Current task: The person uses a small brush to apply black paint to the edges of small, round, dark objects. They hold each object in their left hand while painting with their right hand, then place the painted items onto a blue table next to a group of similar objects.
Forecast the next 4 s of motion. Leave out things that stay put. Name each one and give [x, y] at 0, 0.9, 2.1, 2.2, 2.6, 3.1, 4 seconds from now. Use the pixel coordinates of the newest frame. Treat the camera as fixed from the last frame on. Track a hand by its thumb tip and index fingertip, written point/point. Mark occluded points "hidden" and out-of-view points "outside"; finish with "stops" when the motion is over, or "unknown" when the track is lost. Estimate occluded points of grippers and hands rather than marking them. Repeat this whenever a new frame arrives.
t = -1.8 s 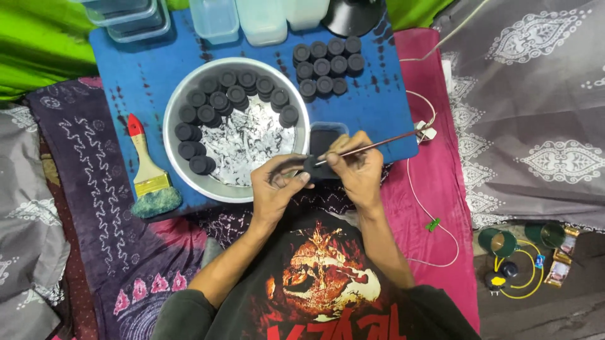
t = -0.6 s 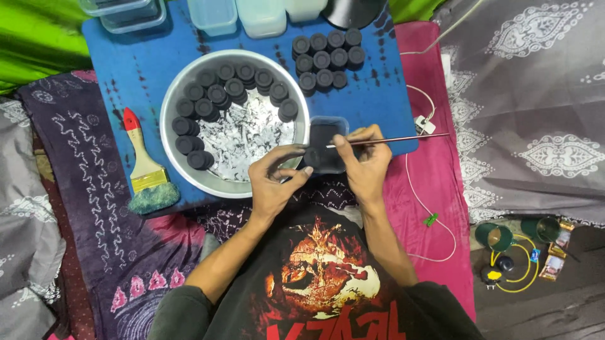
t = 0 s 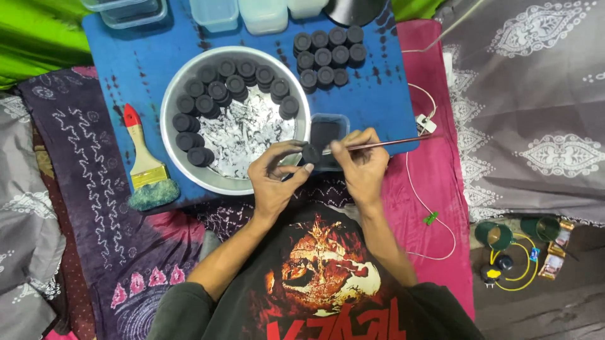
right hand: [333, 142]/[350, 148] [342, 136]/[354, 144] [330, 146]/[346, 151] [337, 144]/[352, 151] [333, 138]/[349, 146] [322, 146]/[340, 150] [321, 143]/[337, 149]

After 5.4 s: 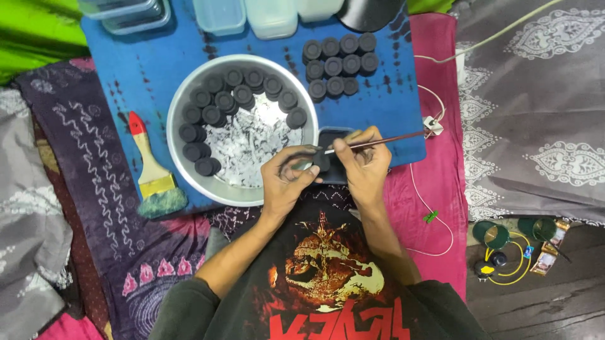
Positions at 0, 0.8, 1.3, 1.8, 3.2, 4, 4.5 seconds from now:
thin red-handled paintbrush: [380, 142] [393, 148] [400, 154] [399, 146] [392, 159] [390, 151] [390, 162]
left hand: [319, 167]/[313, 151] [324, 165]/[317, 150] [326, 162]/[318, 148] [327, 163]/[319, 150] [329, 160]/[323, 147] [330, 164]/[324, 148] [326, 158]/[328, 142]
right hand: [337, 140]/[351, 145] [346, 147]/[361, 153] [349, 151]/[364, 157] [350, 144]/[363, 153] [341, 160]/[359, 159] [344, 150]/[362, 150] [341, 157]/[364, 156]

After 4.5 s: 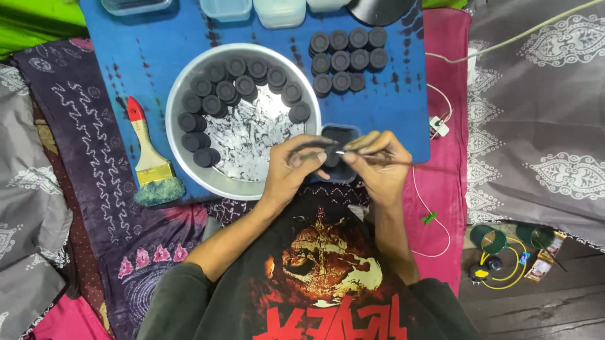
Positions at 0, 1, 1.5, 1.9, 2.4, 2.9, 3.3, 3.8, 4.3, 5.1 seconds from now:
thin red-handled paintbrush: [393, 162] [403, 161] [404, 164] [405, 164] [407, 160] [409, 158] [410, 156] [408, 161] [409, 142] [402, 95]
small round black disc: [332, 156] [334, 156] [329, 151] [330, 150] [331, 152] [332, 152] [334, 154] [336, 158] [339, 155] [355, 143]
left hand: [328, 154]/[330, 138] [332, 157]/[332, 144] [328, 152]/[327, 140] [326, 149]/[326, 139] [325, 149]/[326, 138] [325, 149]/[326, 138] [327, 153]/[328, 141] [334, 163]/[332, 148] [334, 159]/[331, 138] [356, 152]/[350, 138]
right hand: [343, 155]/[366, 154] [344, 150]/[364, 155] [343, 154]/[362, 161] [344, 156]/[364, 161] [348, 152]/[367, 159] [351, 149]/[370, 157] [353, 146]/[370, 155] [350, 153]/[370, 158] [356, 151]/[371, 147] [390, 136]/[394, 119]

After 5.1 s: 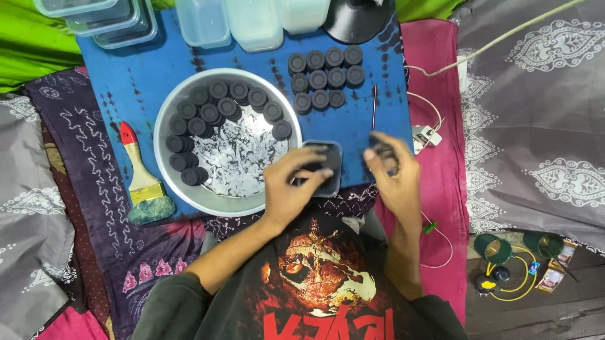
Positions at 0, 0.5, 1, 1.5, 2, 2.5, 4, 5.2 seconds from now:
small round black disc: [330, 161] [340, 154] [357, 105] [338, 96] stops
left hand: [332, 171]/[325, 157] [330, 161]/[332, 155] [332, 147]/[329, 119] [334, 152]/[326, 104] [326, 151]/[331, 98] [312, 111]/[307, 78] [307, 121]/[302, 113] [241, 166]/[244, 156]
right hand: [367, 153]/[372, 136] [343, 163]/[349, 150] [344, 108]/[352, 95] [333, 104]/[344, 93] [335, 110]/[347, 87] [337, 94]/[350, 61] [322, 109]/[319, 101] [280, 139]/[286, 135]

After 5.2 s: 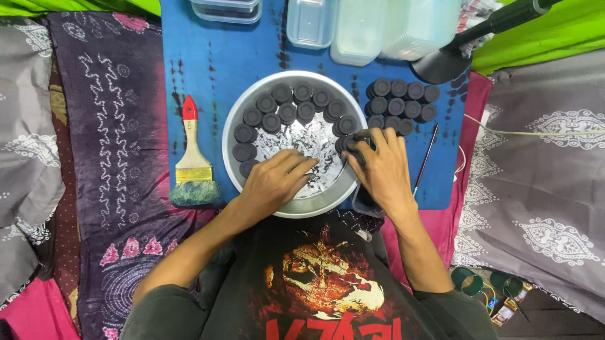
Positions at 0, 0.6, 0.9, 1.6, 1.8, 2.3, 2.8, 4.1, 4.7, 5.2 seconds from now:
thin red-handled paintbrush: [425, 159] [425, 159] [425, 159] [425, 159] [425, 159] [425, 159] [454, 156] [440, 209] [438, 201] [446, 213]
small round black disc: [346, 144] [340, 167] [342, 168] [368, 186] [382, 193] [396, 192] [387, 194] [377, 200] [376, 196] [370, 190]
left hand: [312, 173]/[316, 163] [342, 182]/[339, 157] [341, 180]/[341, 158] [366, 201]/[366, 174] [378, 204]/[382, 181] [395, 199]/[401, 179] [385, 202]/[387, 180] [376, 211]/[377, 188] [375, 209]/[374, 182] [369, 202]/[370, 177]
right hand: [347, 154]/[355, 151] [342, 171]/[345, 167] [353, 167]/[347, 166] [376, 188]/[374, 186] [403, 189]/[401, 187] [420, 188]/[433, 176] [439, 185]/[433, 174] [402, 207]/[410, 206] [405, 192]/[409, 195] [397, 195]/[403, 199]

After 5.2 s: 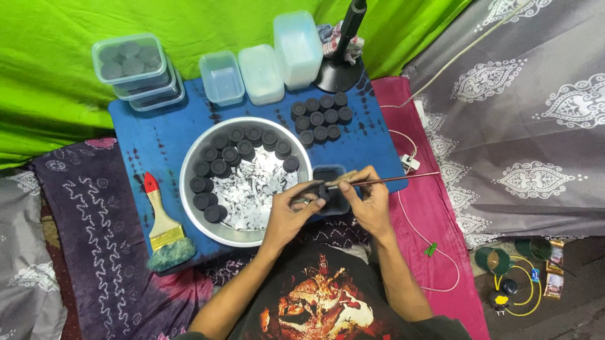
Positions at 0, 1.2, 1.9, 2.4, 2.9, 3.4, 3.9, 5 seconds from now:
right hand: [337, 182]/[346, 184] [335, 190]/[341, 192] [335, 189]/[341, 188] [334, 189]/[341, 188] [335, 186]/[342, 188] [325, 191]/[332, 194] [331, 189]/[339, 191] [333, 194]/[341, 195]

